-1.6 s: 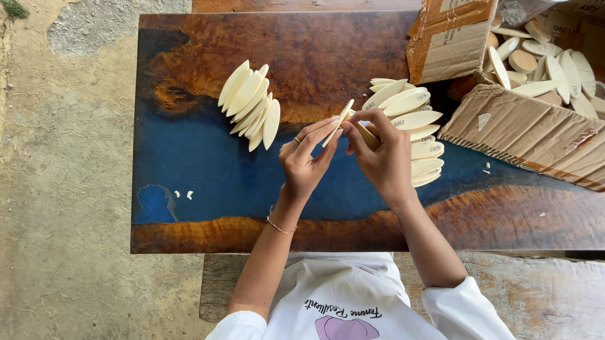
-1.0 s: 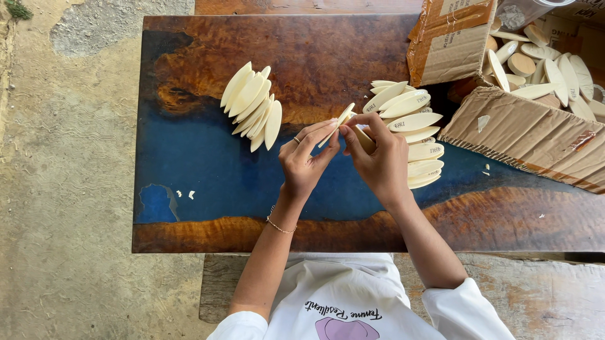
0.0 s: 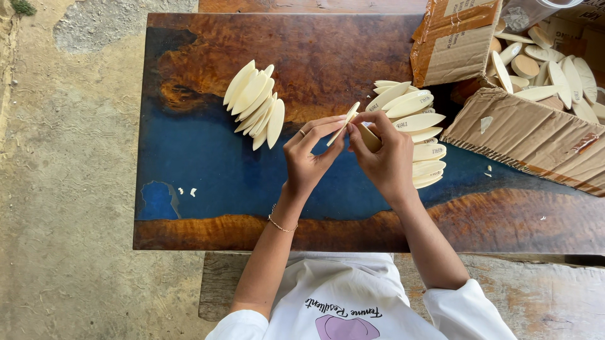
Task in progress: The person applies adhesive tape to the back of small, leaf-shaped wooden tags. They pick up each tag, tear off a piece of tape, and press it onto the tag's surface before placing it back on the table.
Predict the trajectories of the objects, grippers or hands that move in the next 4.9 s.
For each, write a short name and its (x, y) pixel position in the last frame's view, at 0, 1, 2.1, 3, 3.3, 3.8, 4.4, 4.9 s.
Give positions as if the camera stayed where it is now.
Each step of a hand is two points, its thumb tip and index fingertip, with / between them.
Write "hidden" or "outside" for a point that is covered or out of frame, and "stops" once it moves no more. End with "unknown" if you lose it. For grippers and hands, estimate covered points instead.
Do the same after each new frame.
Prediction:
right hand: (349, 127)/(350, 126) (346, 132)/(347, 123) (347, 126)/(354, 125) (347, 127)/(353, 128) (345, 126)/(350, 126) (348, 128)/(346, 112) stops

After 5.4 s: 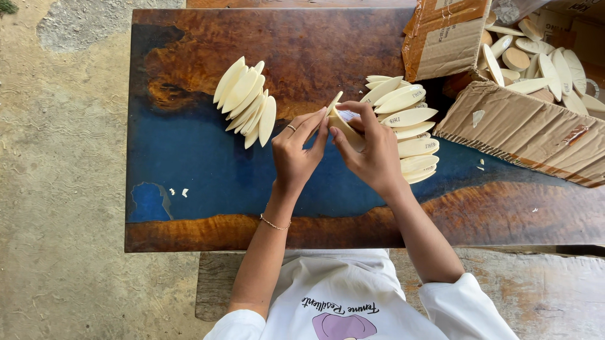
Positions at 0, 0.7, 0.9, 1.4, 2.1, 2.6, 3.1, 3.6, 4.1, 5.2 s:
roll of masking tape: (352, 127) (363, 123) (364, 122) (365, 123) (366, 124) (369, 124) (369, 120) (354, 126) (359, 120) (374, 117)
right hand: (334, 131)/(335, 107) (342, 120)/(342, 114) (342, 119)/(342, 114) (341, 116)/(345, 115) (343, 115)/(345, 114) (343, 117)/(345, 115) (339, 120)/(341, 118) (332, 130)/(337, 115) (333, 132)/(341, 113) (348, 118)/(349, 116)

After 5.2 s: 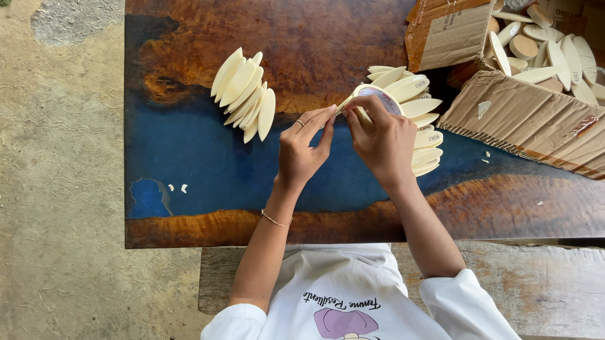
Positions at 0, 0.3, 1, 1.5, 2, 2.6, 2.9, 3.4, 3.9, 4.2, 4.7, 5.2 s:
leaf-shaped wooden tag: (336, 113) (338, 114) (336, 115) (338, 114) (338, 115) (335, 111) (332, 113) (331, 114) (325, 120) (325, 122) (323, 122) (327, 116)
roll of masking tape: (376, 110) (376, 112) (372, 116) (372, 116) (371, 117) (371, 114) (366, 111) (370, 111) (368, 110) (368, 112) (363, 115) (356, 115)
right hand: (349, 111)/(350, 108) (349, 111)/(352, 109) (348, 113)/(351, 110) (349, 113)/(351, 109) (350, 113)/(352, 110) (343, 112)/(348, 105) (343, 112)/(351, 86) (341, 111)/(338, 99) (339, 114)/(337, 102) (341, 114)/(336, 104) (341, 123)/(334, 102) (337, 118)/(345, 108)

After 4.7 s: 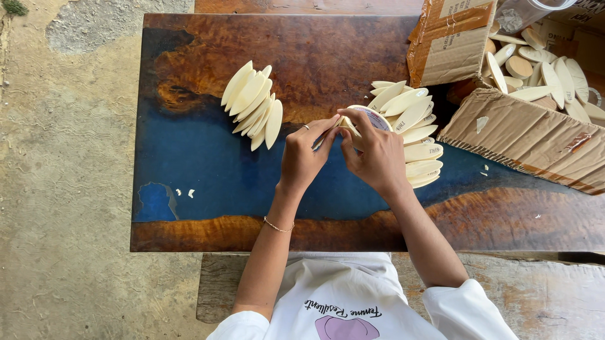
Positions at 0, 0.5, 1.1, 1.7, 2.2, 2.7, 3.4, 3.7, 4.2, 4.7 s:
right hand: (346, 134)/(339, 114) (342, 130)/(350, 120) (345, 129)/(347, 124) (348, 126)/(348, 122) (348, 126)/(350, 124) (348, 126)/(349, 123) (344, 125)/(342, 119) stops

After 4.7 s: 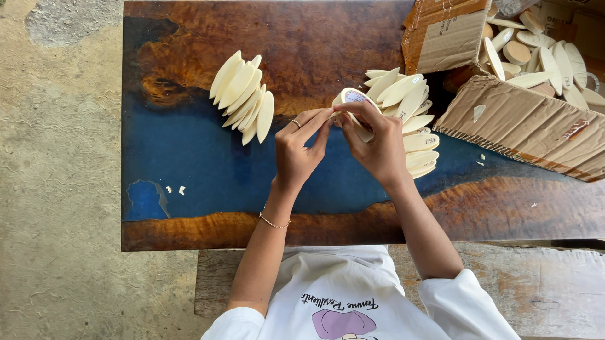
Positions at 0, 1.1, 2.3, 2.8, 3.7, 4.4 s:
leaf-shaped wooden tag: (325, 123) (328, 126) (325, 135) (324, 144) (327, 138) (324, 131)
roll of masking tape: (358, 112) (357, 119) (364, 124) (370, 129) stops
right hand: (342, 115)/(333, 107) (342, 119)/(345, 117) (345, 116)/(347, 115) stops

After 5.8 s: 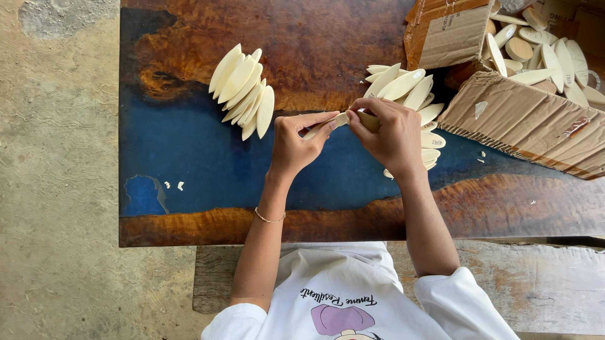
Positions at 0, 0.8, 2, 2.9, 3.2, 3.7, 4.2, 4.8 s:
roll of masking tape: (370, 121) (365, 120) (361, 119) (366, 120) (365, 120) (367, 122) (362, 119) (357, 114)
right hand: (352, 112)/(355, 110) (347, 109)/(350, 108) (343, 106)/(343, 104) (343, 109)/(347, 107) (344, 110)/(346, 107) (347, 109)/(346, 106) (342, 113)/(342, 108) (337, 111)/(337, 109)

